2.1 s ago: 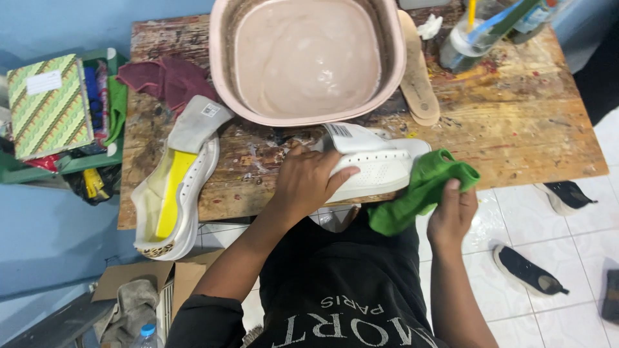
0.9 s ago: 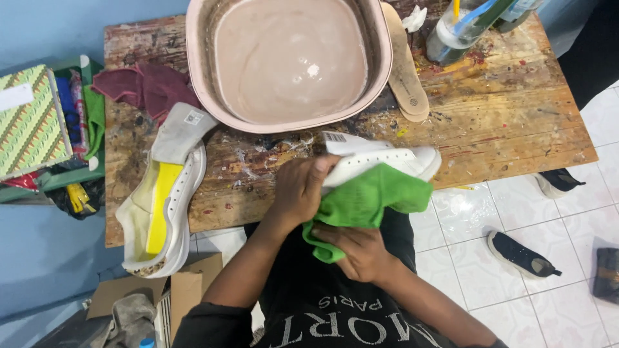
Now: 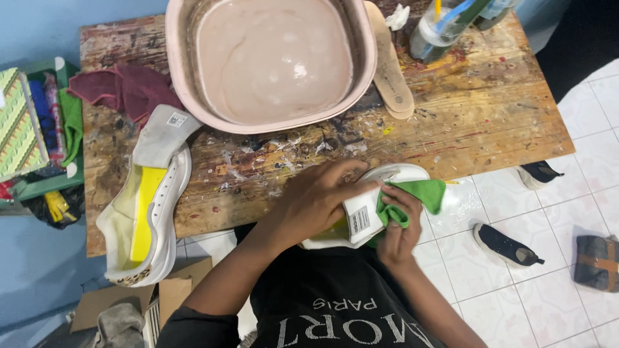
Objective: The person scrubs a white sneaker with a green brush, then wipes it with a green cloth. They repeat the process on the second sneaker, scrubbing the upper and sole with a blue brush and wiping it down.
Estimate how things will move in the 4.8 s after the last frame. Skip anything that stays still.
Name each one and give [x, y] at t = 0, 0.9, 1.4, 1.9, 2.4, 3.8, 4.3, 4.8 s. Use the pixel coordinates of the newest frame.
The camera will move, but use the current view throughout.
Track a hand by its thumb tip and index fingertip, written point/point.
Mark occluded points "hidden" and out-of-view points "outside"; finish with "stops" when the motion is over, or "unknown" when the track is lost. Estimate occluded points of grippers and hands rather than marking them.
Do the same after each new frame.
white sneaker with leopard heel: [363, 205] [358, 183] [368, 182] [362, 179] [360, 180] [373, 181] [366, 189] [370, 191]
green cloth: [411, 198] [390, 168] [397, 157] [398, 170] [393, 179] [353, 228] [384, 205] [390, 209]
left hand: [342, 202]/[379, 185] [385, 103]/[375, 99] [404, 93]/[389, 90] [406, 96]/[391, 90] [408, 88]/[393, 78] [353, 233]/[329, 196] [329, 227]/[347, 215] [325, 228]/[347, 220]
right hand: [400, 221]/[385, 198] [381, 135]/[411, 102] [436, 109]/[414, 94] [451, 94]/[434, 88] [379, 153]/[391, 147] [363, 216]/[367, 212] [369, 224]/[370, 218] [382, 220]/[378, 213]

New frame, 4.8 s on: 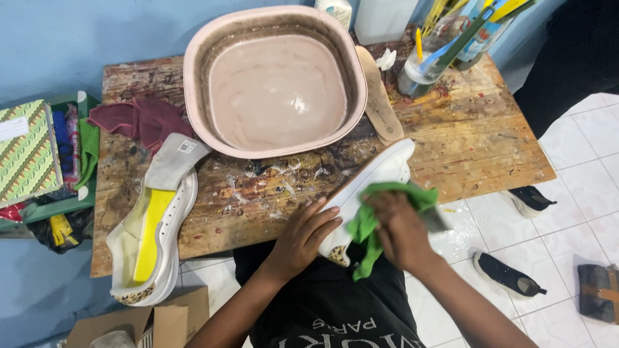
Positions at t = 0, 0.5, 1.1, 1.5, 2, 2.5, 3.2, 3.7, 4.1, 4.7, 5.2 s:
white sneaker with leopard heel: [366, 193] [359, 189] [358, 183] [378, 197] [351, 237] [359, 159] [434, 189] [340, 130] [336, 125] [351, 109] [340, 108]
green cloth: [385, 213] [382, 203] [365, 227] [396, 259] [401, 268] [358, 220] [376, 239] [350, 203] [353, 210] [359, 177] [426, 123]
left hand: [325, 229]/[345, 219] [327, 229]/[331, 207] [355, 234]/[334, 190] [298, 199]/[307, 172] [338, 148]/[370, 160] [384, 109]/[415, 136] [387, 97]/[400, 98] [303, 206]/[253, 175] [324, 217]/[266, 194] [240, 130]/[270, 115] [244, 145]/[262, 120]
right hand: [377, 223]/[374, 217] [371, 222]/[373, 217] [358, 244]/[369, 230] [464, 215]/[468, 209] [382, 240]/[391, 241] [338, 213]/[353, 209] [424, 211]/[428, 198] [422, 107]/[371, 68] [420, 92]/[351, 61] [344, 172]/[410, 153] [489, 104]/[504, 82]

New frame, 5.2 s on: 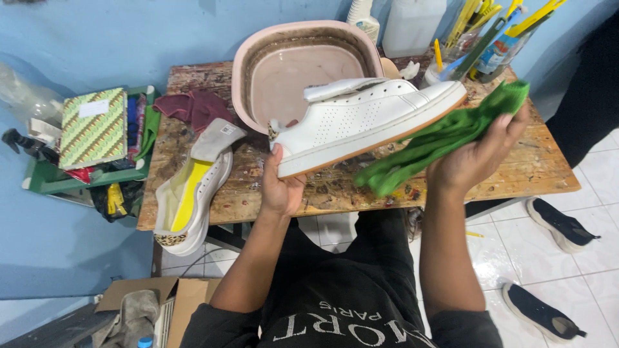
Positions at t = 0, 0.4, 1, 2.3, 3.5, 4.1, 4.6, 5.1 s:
white sneaker with leopard heel: [363, 121] [365, 117] [369, 125] [350, 159] [303, 224] [322, 240] [313, 242] [320, 249]
green cloth: [440, 137] [425, 135] [402, 176] [439, 173] [337, 242] [350, 187] [348, 249] [370, 227]
left hand: [277, 146]/[294, 127] [280, 146]/[312, 137] [302, 168]/[284, 135] [290, 203]/[272, 154] [269, 147]/[320, 151] [307, 174]/[342, 168] [289, 180]/[326, 175] [284, 220]/[346, 184]
right hand: [498, 121]/[515, 103] [385, 145]/[411, 109] [341, 199]/[330, 174] [474, 127]/[454, 115] [318, 261]/[326, 251] [348, 171]/[354, 175] [341, 249]/[352, 238] [361, 227]/[374, 211]

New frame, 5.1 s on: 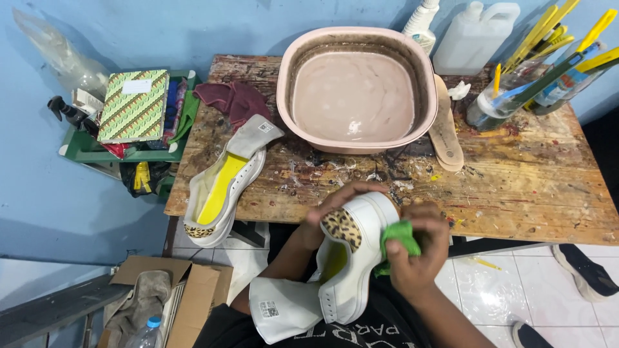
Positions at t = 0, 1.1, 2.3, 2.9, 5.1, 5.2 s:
white sneaker with leopard heel: [346, 256] [356, 268] hidden [221, 34] [212, 45] [212, 45]
green cloth: [399, 242] [404, 275] [369, 257] [387, 251] [387, 251] [380, 238]
left hand: [315, 221]/[381, 194] [364, 293]/[376, 213] unknown
right hand: [390, 241]/[405, 227] [406, 269]/[413, 271] [366, 249]/[364, 234] [389, 244]/[390, 241] [393, 236]/[391, 241] [394, 212]/[385, 227]

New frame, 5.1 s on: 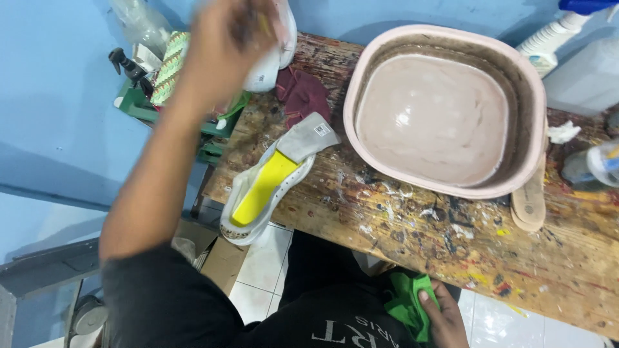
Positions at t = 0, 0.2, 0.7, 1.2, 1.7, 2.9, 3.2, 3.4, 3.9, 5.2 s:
white sneaker with leopard heel: [271, 182] [271, 182] [271, 182] [266, 166] [260, 164] [385, 216] [385, 226] [385, 224] [387, 235] [435, 263]
green cloth: [410, 302] [408, 295] [432, 329] [598, 316] [600, 271] [616, 283] [612, 293] [614, 293] [610, 292] [500, 310]
left hand: [275, 32]/[278, 29] [341, 296]/[369, 279] [392, 307]/[419, 298] [287, 202]/[282, 189] [270, 190]/[261, 178] [372, 257]/[378, 238] [334, 244]/[333, 199] [338, 226]/[328, 218] [331, 267]/[322, 243] [385, 288]/[400, 257]
right hand: [421, 288]/[417, 291] [432, 271]/[416, 282] [466, 296]/[449, 294] [605, 328]/[585, 330] [575, 263]/[602, 257] [581, 280]/[602, 276] [585, 288]/[603, 284] [584, 287]/[601, 282] [585, 277]/[611, 274] [464, 312]/[459, 301]

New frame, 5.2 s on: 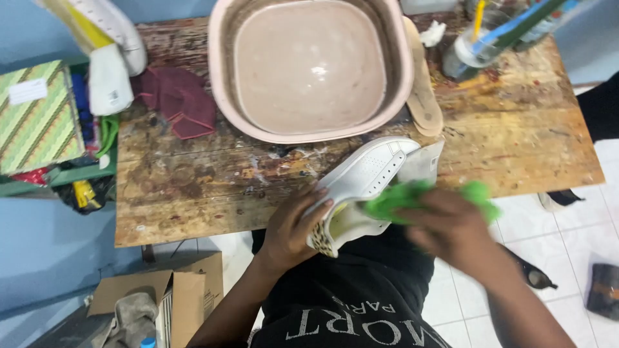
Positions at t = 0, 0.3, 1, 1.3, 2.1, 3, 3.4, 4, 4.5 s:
white sneaker with leopard heel: [366, 189] [372, 186] [381, 203] [377, 191] [372, 186] [364, 211] [396, 223] [390, 234] [299, 80]
green cloth: [426, 201] [417, 207] [442, 304] [430, 259] [396, 235] [491, 155] [531, 190] stops
left hand: [333, 231]/[332, 199] [333, 215]/[340, 204] [337, 230]/[345, 219] [335, 237]/[347, 212] [342, 251]/[336, 204] [287, 224]/[311, 214] [312, 231]/[339, 218] [353, 256]/[388, 156] [286, 146]/[293, 65]
right hand: [408, 217]/[401, 211] [374, 225]/[373, 236] [410, 267]/[401, 272] [377, 243]/[365, 240] [354, 245]/[341, 217] [482, 155]/[493, 127] [422, 275]/[441, 192] [409, 249]/[398, 137] [330, 94]/[313, 1]

